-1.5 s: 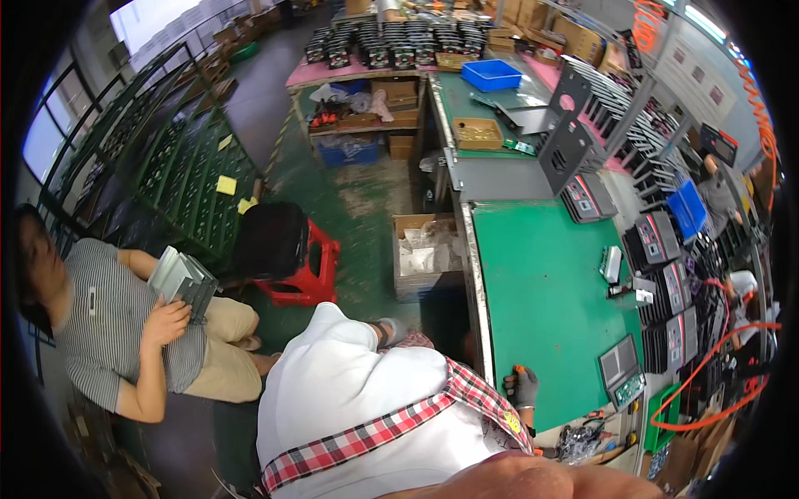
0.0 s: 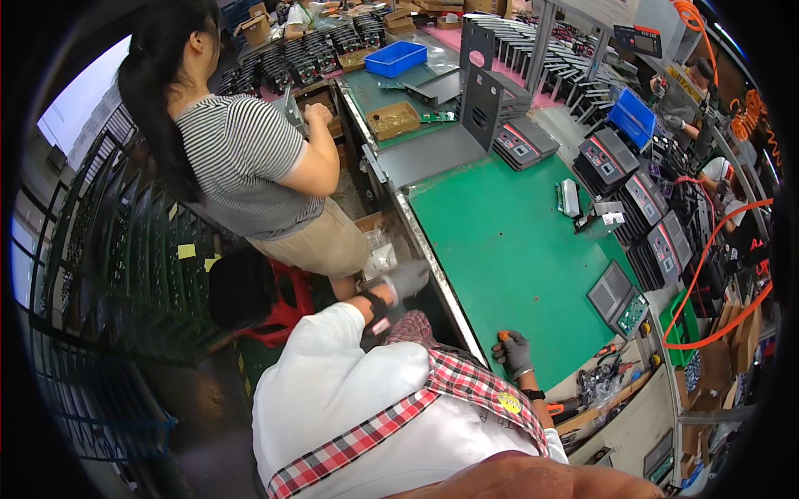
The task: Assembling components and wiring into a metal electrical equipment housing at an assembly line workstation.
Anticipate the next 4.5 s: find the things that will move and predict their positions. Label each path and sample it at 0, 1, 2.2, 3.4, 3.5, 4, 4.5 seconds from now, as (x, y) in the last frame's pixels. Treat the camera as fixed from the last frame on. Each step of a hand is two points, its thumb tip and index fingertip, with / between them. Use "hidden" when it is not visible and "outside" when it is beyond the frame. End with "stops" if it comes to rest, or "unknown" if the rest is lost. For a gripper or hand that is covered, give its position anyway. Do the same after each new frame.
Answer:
green circuit board: (392, 86) (394, 83) (440, 114) (444, 153) stops
green circuit board: (437, 117) (437, 117) hidden (451, 129) (453, 136) (447, 139) (447, 139)
left hand: (426, 272)/(426, 269) (395, 98)/(390, 92) (425, 117)/(429, 120) (439, 146)/(441, 132) (440, 154)/(445, 139) (433, 104)/(421, 104) (434, 114)/(429, 115)
right hand: (506, 338)/(503, 333) (506, 287)/(496, 293) stops

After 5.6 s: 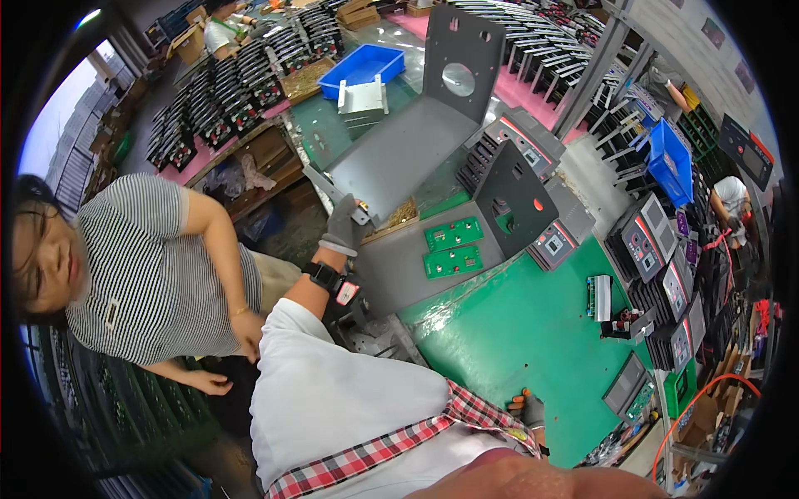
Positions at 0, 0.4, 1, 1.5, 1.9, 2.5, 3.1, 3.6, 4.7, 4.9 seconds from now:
gray L-shaped metal housing: (412, 143) (421, 213) (512, 415) (512, 409) (512, 411) (517, 415) (511, 411) (508, 405) (517, 415) (519, 419)
left hand: (353, 200)/(357, 199) (312, 296)/(325, 286) (407, 412)/(414, 402) (407, 376)/(421, 363) (419, 402)/(421, 390) (360, 360)/(362, 349) (389, 377)/(403, 376) (409, 378)/(415, 371) (423, 361)/(421, 358) (409, 391)/(405, 387)
right hand: (529, 390)/(520, 397) (550, 375)/(549, 366) (585, 434)/(595, 420) (578, 435)/(587, 425) (575, 433)/(583, 422) (576, 430)/(582, 424) (577, 437)/(578, 431) (576, 440)/(576, 438) (558, 440)/(575, 430) (539, 463)/(555, 457)

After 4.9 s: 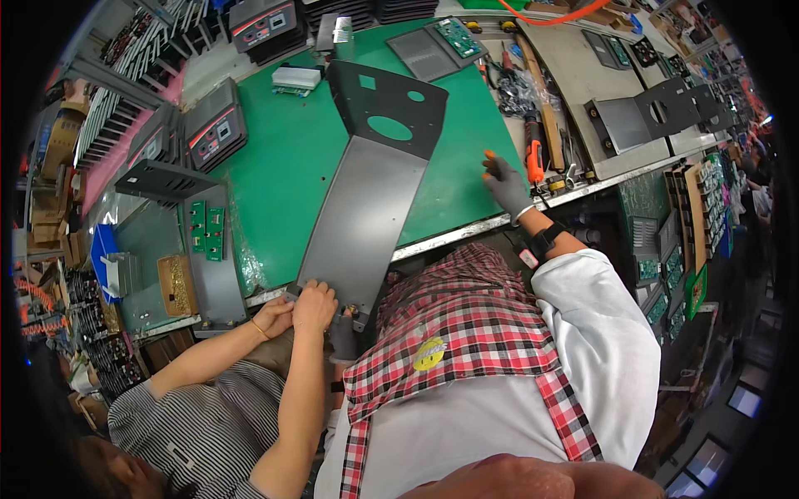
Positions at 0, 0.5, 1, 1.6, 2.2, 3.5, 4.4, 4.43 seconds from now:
gray L-shaped metal housing: (372, 200) (356, 176) stops
left hand: (329, 303)/(324, 306) (333, 328)/(334, 315) (432, 324)/(419, 329) (436, 321)/(427, 326) (425, 303)/(420, 308) (429, 311)/(426, 314) stops
right hand: (484, 175)/(486, 153) (534, 130)/(537, 121) (507, 96)/(501, 88) (480, 157)/(472, 161) (469, 148)/(472, 155) stops

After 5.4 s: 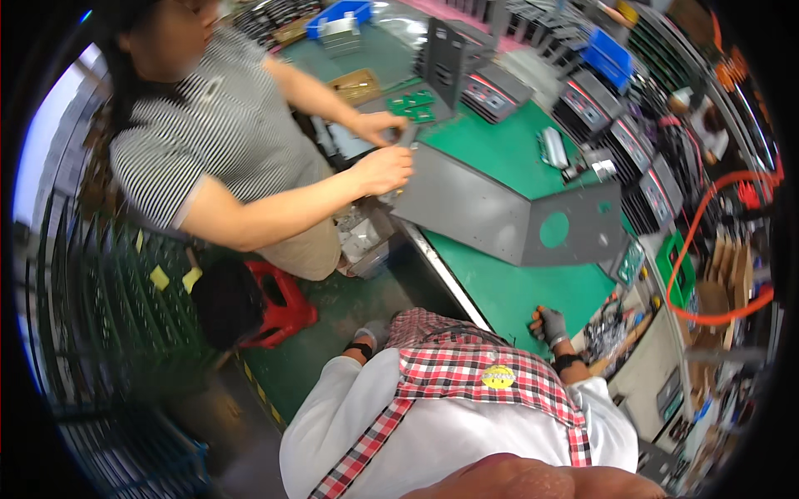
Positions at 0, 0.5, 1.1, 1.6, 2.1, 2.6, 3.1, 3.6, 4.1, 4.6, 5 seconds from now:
gray L-shaped metal housing: (489, 215) (506, 224) (443, 120) stops
left hand: (389, 329)/(386, 329) (375, 321)/(370, 320) (371, 322)/(365, 319) (378, 331)/(372, 325) (376, 332)/(372, 325) (379, 329)/(372, 326) (381, 330)/(372, 326) (383, 329)/(376, 327) (381, 328)/(376, 324) (393, 252)/(402, 244) (383, 238)/(390, 229)
right hand: (541, 307)/(536, 317) (503, 273)/(502, 260) (525, 315)/(522, 310) (530, 317)/(526, 312) (534, 315)/(529, 311) (533, 315)/(528, 311) (533, 314)/(527, 310) (533, 313)/(528, 310) (530, 314)/(524, 310) (555, 335)/(555, 329) (578, 370)/(580, 370)

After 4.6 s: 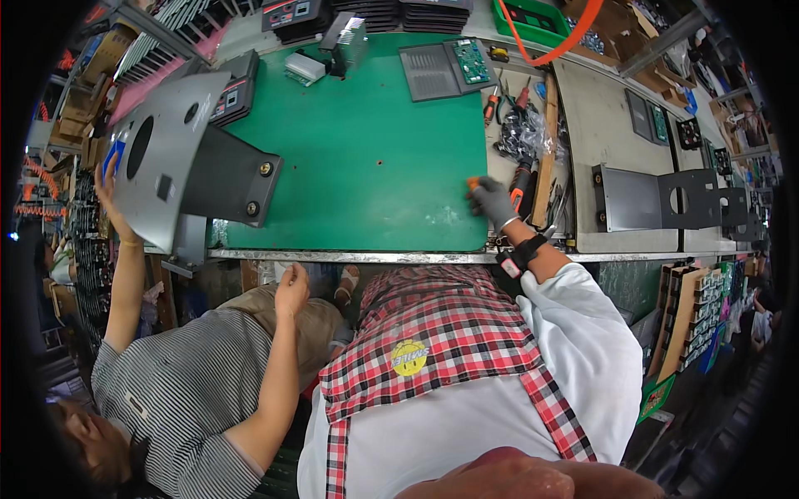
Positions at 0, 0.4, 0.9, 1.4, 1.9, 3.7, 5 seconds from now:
green-handled needle-nose pliers: (506, 96) (506, 96) (506, 96) (506, 96) hidden (419, 197) (417, 257)
left hand: (293, 278)/(291, 266) (284, 272)/(281, 261) (363, 316)/(356, 311) (395, 354)/(389, 354) (418, 321)/(411, 321) (413, 208)/(402, 201) (347, 205)/(341, 218)
right hand: (474, 189)/(470, 182) (536, 185)/(540, 182) (507, 189)/(527, 179) (522, 156)/(522, 146) (496, 102)/(504, 97) outside (435, 187)/(424, 172)

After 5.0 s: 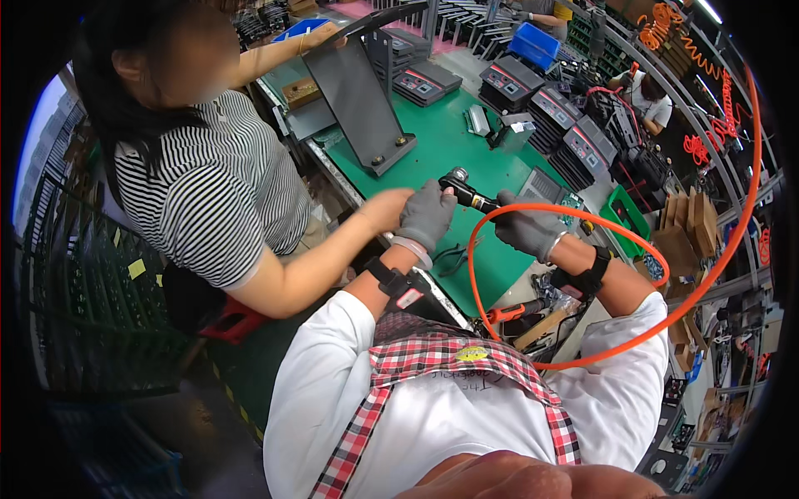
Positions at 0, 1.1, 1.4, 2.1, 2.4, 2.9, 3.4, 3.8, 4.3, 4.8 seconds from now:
green-handled needle-nose pliers: (452, 256) (453, 257) (465, 252) (422, 285) (423, 281) (428, 288) (471, 315) (467, 251) (404, 254) (407, 233)
pneumatic wrench with orange hose: (469, 195) (449, 137) (436, 118) (406, 151) (409, 140) (385, 176) (400, 180) stops
left hand: (449, 190)/(436, 195) (433, 271)/(435, 262) (457, 260)/(452, 254) (416, 289)/(413, 285) (416, 287)/(415, 281) (418, 297)/(415, 291) (465, 317)/(462, 314) (456, 270)/(451, 273) (402, 270)/(396, 266) (402, 252)/(406, 257)
right hand: (502, 226)/(504, 213) (428, 159)/(429, 145) (399, 138)/(399, 132) (379, 169)/(372, 162) (393, 161)/(386, 154) (382, 196)/(383, 190) (531, 215)/(528, 213) (464, 263)/(463, 255) (401, 266)/(399, 262) (400, 245)/(396, 244)

